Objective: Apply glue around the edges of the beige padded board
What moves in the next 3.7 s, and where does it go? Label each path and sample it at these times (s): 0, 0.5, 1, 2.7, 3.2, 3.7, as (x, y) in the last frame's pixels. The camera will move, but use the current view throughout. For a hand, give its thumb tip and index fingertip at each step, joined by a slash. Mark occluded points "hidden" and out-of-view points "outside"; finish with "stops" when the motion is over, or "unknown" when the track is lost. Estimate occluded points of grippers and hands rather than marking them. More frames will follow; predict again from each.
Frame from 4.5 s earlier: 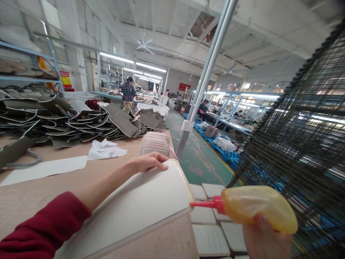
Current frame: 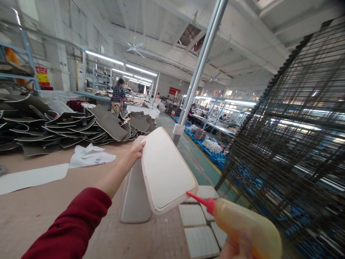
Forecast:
beige padded board: hidden hidden (183, 182) (142, 207) (141, 205) (140, 201)
yellow glue bottle with red nozzle: hidden (237, 219) (211, 208) (232, 192) (236, 199) (236, 202)

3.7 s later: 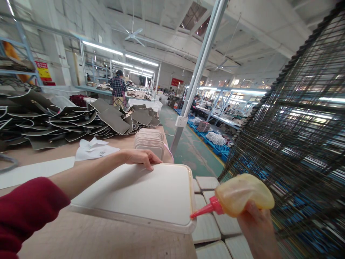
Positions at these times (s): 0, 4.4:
beige padded board: (141, 194) (168, 187)
yellow glue bottle with red nozzle: (241, 195) (235, 217)
left hand: (153, 174)/(165, 170) (171, 158)/(170, 155)
right hand: (245, 198)/(243, 185) (235, 217)/(239, 215)

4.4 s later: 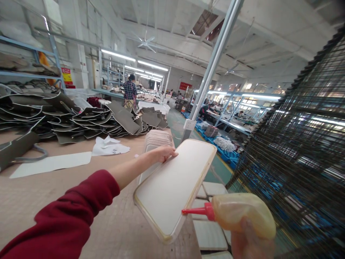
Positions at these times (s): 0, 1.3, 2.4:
beige padded board: (177, 183) (165, 177) (165, 182)
yellow glue bottle with red nozzle: (241, 213) (223, 207) hidden
left hand: (181, 156)/(179, 154) (168, 151)/(170, 149) (171, 162)/(174, 160)
right hand: (241, 212)/(245, 213) (224, 205)/(227, 203) unknown

